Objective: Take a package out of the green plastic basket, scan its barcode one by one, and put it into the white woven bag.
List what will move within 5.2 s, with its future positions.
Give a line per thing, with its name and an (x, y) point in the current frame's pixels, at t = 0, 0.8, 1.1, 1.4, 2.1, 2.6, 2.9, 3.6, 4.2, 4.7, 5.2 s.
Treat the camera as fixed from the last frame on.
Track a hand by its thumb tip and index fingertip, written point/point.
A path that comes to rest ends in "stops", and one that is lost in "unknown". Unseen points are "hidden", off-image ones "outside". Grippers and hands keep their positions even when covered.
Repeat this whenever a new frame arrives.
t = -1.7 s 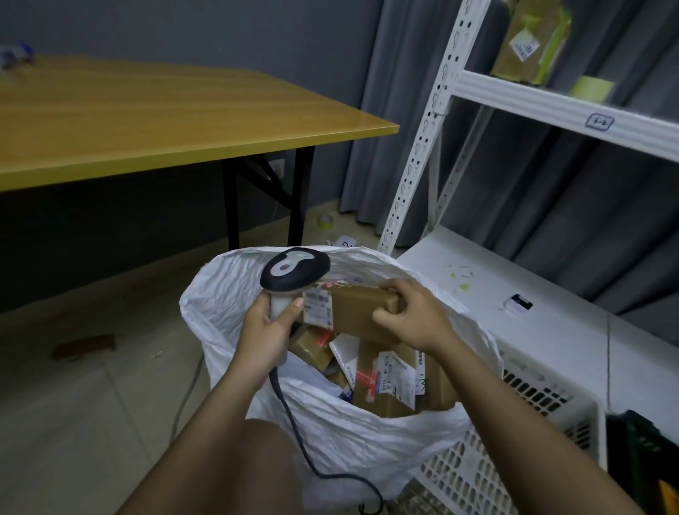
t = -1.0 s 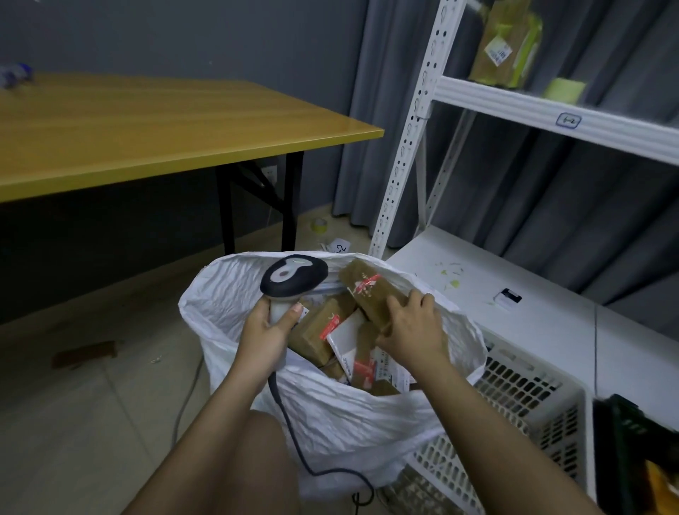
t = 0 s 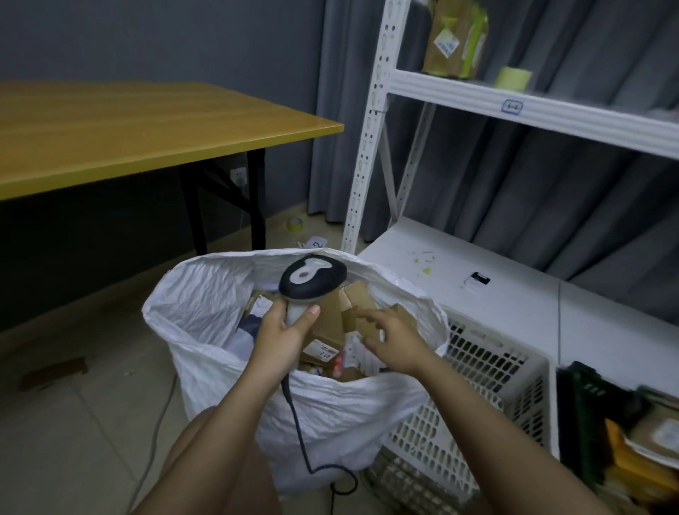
handheld barcode scanner: (310, 285) outside outside outside outside (605, 489) (598, 482) (567, 451) (578, 464) (564, 505) (565, 512)
left hand: (314, 304)/(311, 292) outside outside outside outside outside/(606, 495) (605, 507)/(597, 493) (575, 475)/(567, 455) (584, 489)/(576, 469) outside outside
right hand: (363, 337)/(355, 312) outside outside outside outside outside outside outside outside outside outside

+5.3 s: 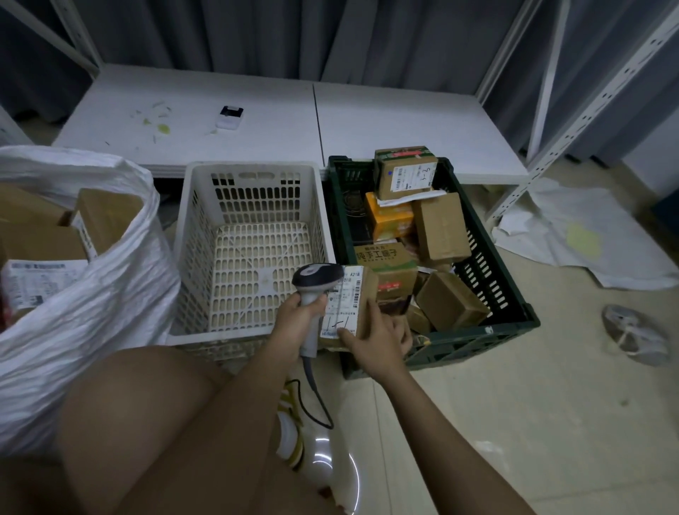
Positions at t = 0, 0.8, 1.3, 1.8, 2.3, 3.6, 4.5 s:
handheld barcode scanner: (316, 287) (336, 261) (335, 263) (311, 238) outside (36, 92) (348, 223)
small flat cardboard box with white label: (348, 305) (380, 261) (376, 259) (362, 233) (175, 125) (85, 229) (85, 229)
left hand: (324, 298)/(323, 295) (335, 281)/(332, 259) (334, 282)/(330, 260) (315, 260)/(307, 236) outside (77, 135)/(43, 107) (353, 238)/(350, 227)
right hand: (339, 325)/(370, 295) (393, 263)/(398, 247) (394, 262)/(397, 243) (378, 243)/(387, 225) (156, 144)/(171, 114) (207, 199)/(203, 176) (413, 264)/(414, 254)

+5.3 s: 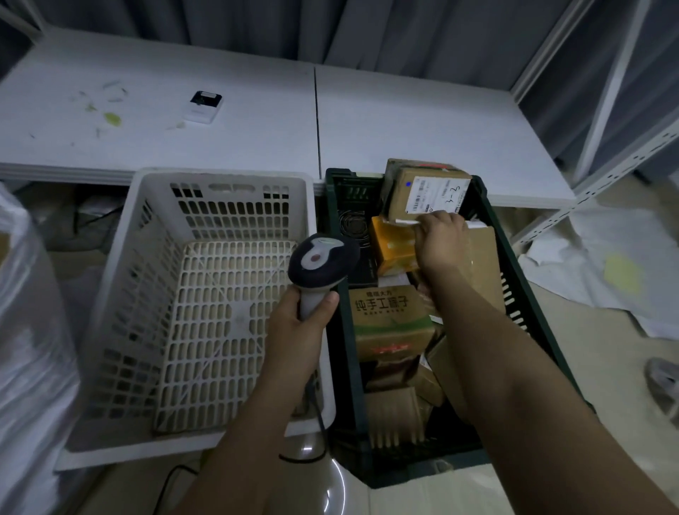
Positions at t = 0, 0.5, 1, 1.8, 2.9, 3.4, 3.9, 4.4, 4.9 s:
handheld barcode scanner: (321, 270) (303, 282) (285, 335) (319, 348) hidden hidden hidden hidden (31, 245)
white flat mailer envelope: (451, 223) (422, 270) (379, 369) (395, 356) outside outside outside outside outside
left hand: (333, 291)/(328, 279) (319, 306)/(313, 286) (298, 357)/(294, 345) (318, 372)/(323, 372) unknown
right hand: (422, 221)/(421, 215) (483, 262)/(481, 262) (436, 355)/(435, 352) (452, 350)/(451, 348) unknown

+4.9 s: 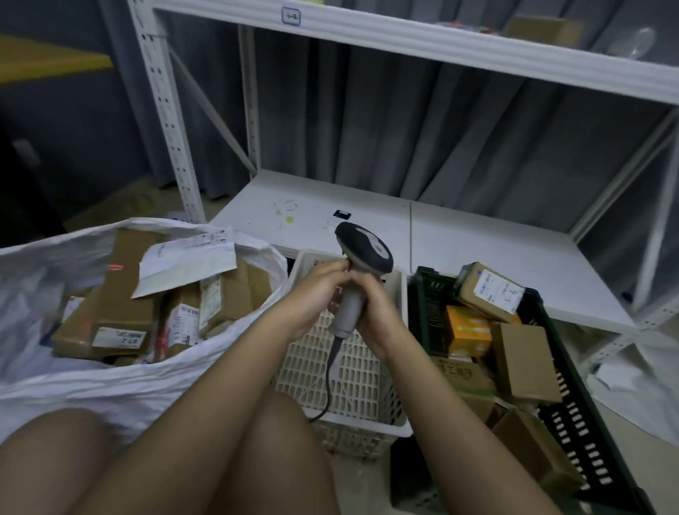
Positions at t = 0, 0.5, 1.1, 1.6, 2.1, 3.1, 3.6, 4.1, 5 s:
handheld barcode scanner: (360, 263) (288, 249) (258, 258) (212, 179) (214, 126) (221, 136) (235, 178) (256, 193) (301, 234)
white woven bag: (127, 340) (127, 340) (91, 355) (86, 328) (67, 304) (109, 302) (131, 293) (122, 304) (118, 337)
left hand: (353, 272)/(372, 263) (39, 290)/(47, 277) outside outside outside outside (18, 185)/(2, 183) outside (40, 261)/(35, 264)
right hand: (347, 269)/(334, 262) (266, 265)/(284, 263) (250, 284)/(259, 275) (197, 211)/(207, 198) (196, 163)/(207, 149) (213, 164)/(224, 158) (241, 199)/(244, 190) (258, 220)/(266, 205) (281, 250)/(303, 245)

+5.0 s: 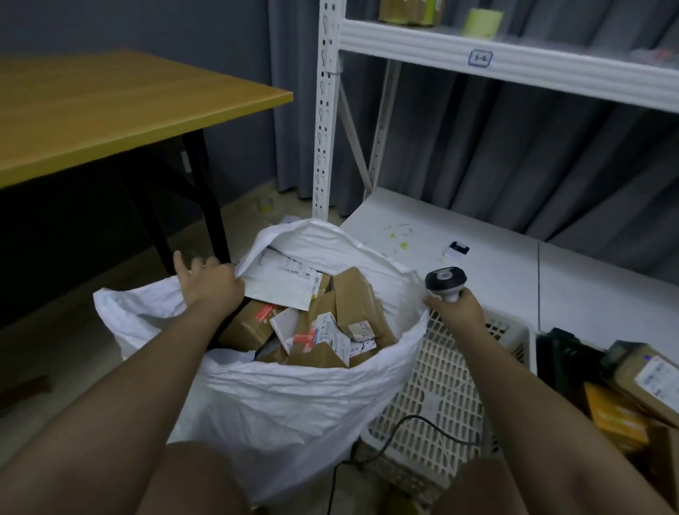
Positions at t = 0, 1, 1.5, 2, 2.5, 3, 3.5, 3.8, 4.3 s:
handheld barcode scanner: (447, 284) (417, 252) (428, 151) (419, 218) (322, 384) (389, 249) (412, 293) (439, 242) (416, 258)
white woven bag: (276, 356) (261, 329) (295, 289) (274, 320) (262, 356) (267, 372) (278, 364) (288, 344) (283, 338)
left hand: (231, 277)/(225, 278) (278, 223)/(272, 229) (228, 108)/(236, 132) (240, 177)/(236, 161) (289, 431)/(273, 427) (205, 315)/(221, 306) (272, 341)/(254, 343) (262, 311)/(231, 315) (225, 345)/(215, 336)
right hand: (425, 297)/(444, 293) (407, 274)/(415, 261) (401, 182)/(422, 162) (401, 247)/(411, 237) (325, 450)/(320, 373) (361, 305)/(375, 285) (380, 327)/(396, 303) (406, 266)/(432, 255) (398, 291)/(422, 274)

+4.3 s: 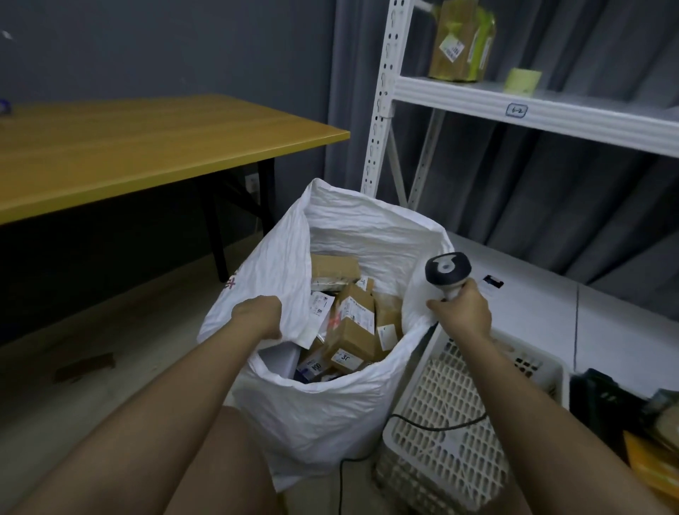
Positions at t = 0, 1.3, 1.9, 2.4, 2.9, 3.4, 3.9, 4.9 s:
handheld barcode scanner: (449, 274) outside outside outside outside outside (572, 475) (547, 488)
white woven bag: (324, 334) (366, 322) stops
left hand: (278, 331)/(270, 322) (538, 297)/(549, 285) outside outside outside outside (586, 512)/(558, 468) outside/(546, 500)
right hand: (430, 301)/(453, 289) (652, 350)/(650, 347) outside outside outside outside outside outside

